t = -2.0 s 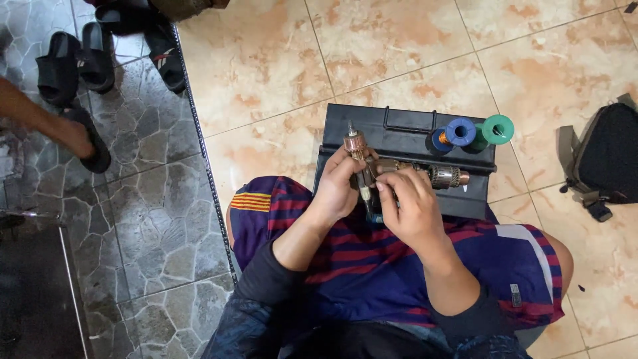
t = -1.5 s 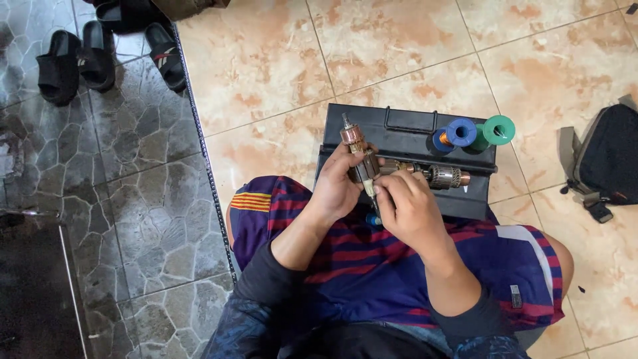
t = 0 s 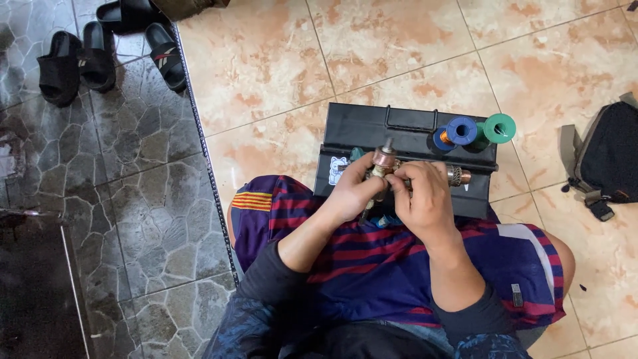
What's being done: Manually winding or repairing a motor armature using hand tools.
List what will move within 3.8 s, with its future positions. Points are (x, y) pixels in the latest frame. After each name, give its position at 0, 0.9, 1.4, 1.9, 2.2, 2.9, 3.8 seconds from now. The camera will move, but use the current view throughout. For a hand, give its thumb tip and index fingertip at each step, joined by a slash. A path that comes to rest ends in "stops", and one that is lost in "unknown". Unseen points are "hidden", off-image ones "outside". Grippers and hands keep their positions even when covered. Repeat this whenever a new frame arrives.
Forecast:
motor armature with copper commutator: (378, 175) (362, 167) (360, 165) (363, 165) (369, 166) (378, 172) (385, 177)
left hand: (384, 182)/(392, 171) (362, 160)/(363, 149) (358, 158)/(360, 146) (360, 155)/(365, 143) (368, 155)/(375, 144) (374, 154)/(383, 164) (382, 161)/(394, 160)
right hand: (384, 175)/(396, 172) (373, 175)/(375, 172) (374, 180)/(373, 179) (374, 180)/(371, 185) (375, 188)/(377, 191) (389, 185)/(386, 182) (397, 180)/(396, 180)

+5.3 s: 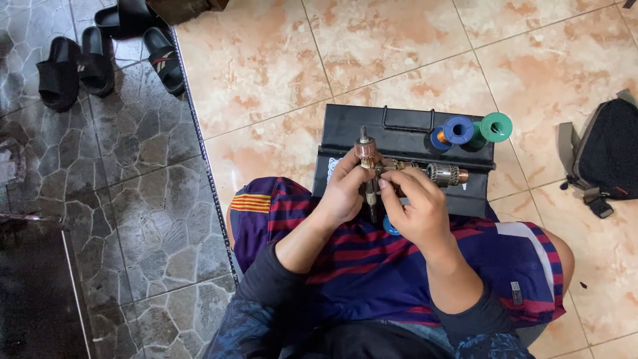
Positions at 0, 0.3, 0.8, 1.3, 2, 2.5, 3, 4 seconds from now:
motor armature with copper commutator: (370, 175) (364, 170) (369, 164) (376, 169) (383, 175) (384, 178) (387, 178) (370, 171)
left hand: (369, 169)/(378, 155) (363, 163)/(369, 148) (363, 163)/(374, 138) (379, 168)/(383, 152) (388, 165)/(392, 160) (384, 167)/(390, 163) (391, 177)/(397, 169) (370, 159)/(375, 149)
right hand: (382, 178)/(381, 177) (377, 181)/(378, 181) (381, 181)/(380, 183) (385, 187)/(388, 188) (396, 183)/(393, 181) (397, 184)/(394, 180) (402, 176)/(401, 175) (386, 179)/(383, 179)

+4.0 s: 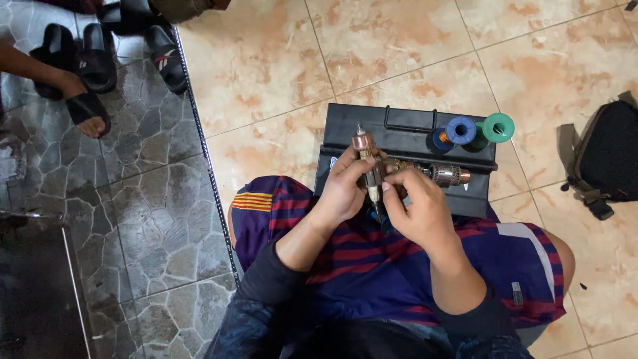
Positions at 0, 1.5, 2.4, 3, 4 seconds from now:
motor armature with copper commutator: (370, 172) (382, 182) (368, 173) (366, 168) (375, 199)
left hand: (370, 159)/(375, 149) (385, 179)/(394, 170) (368, 165)/(371, 155) (361, 159)/(369, 145) (376, 199)/(385, 192)
right hand: (386, 179)/(383, 179) (398, 176)/(397, 176) (381, 184)/(380, 185) (376, 190)/(377, 190) (391, 194)/(388, 191)

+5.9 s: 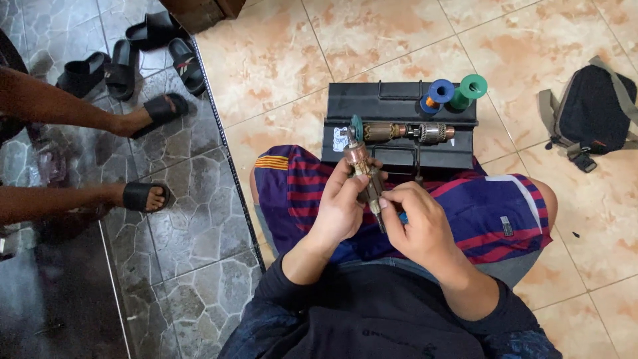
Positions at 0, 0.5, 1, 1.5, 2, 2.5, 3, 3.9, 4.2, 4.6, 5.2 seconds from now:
motor armature with copper commutator: (369, 183) (361, 170) (374, 170) (377, 156) (378, 160) (382, 156) (384, 156) (388, 164) (383, 159) (377, 160) (372, 168)
nearly empty blue wire spool: (401, 215) (401, 215) (401, 215) (419, 212) (417, 174) (429, 140) (441, 128) (427, 119) (422, 123) (418, 129) (403, 128)
left hand: (362, 177)/(368, 159) (353, 164)/(359, 146) (366, 157)/(376, 143) (375, 140)/(385, 132) (374, 149)/(385, 137) (381, 146)/(391, 138) (386, 144)/(393, 138) (388, 161)/(409, 155) (386, 157)/(405, 148) (385, 157)/(397, 148) (382, 163)/(390, 158)
right hand: (382, 198)/(382, 195) (377, 217)/(388, 179) (392, 199)/(390, 185) (424, 205)/(428, 202) (405, 202)/(421, 178) (408, 173)/(433, 161) (414, 164)/(441, 149) (436, 155)/(437, 147) (433, 150)/(438, 164) (424, 144)/(423, 158) (394, 170)/(400, 149)

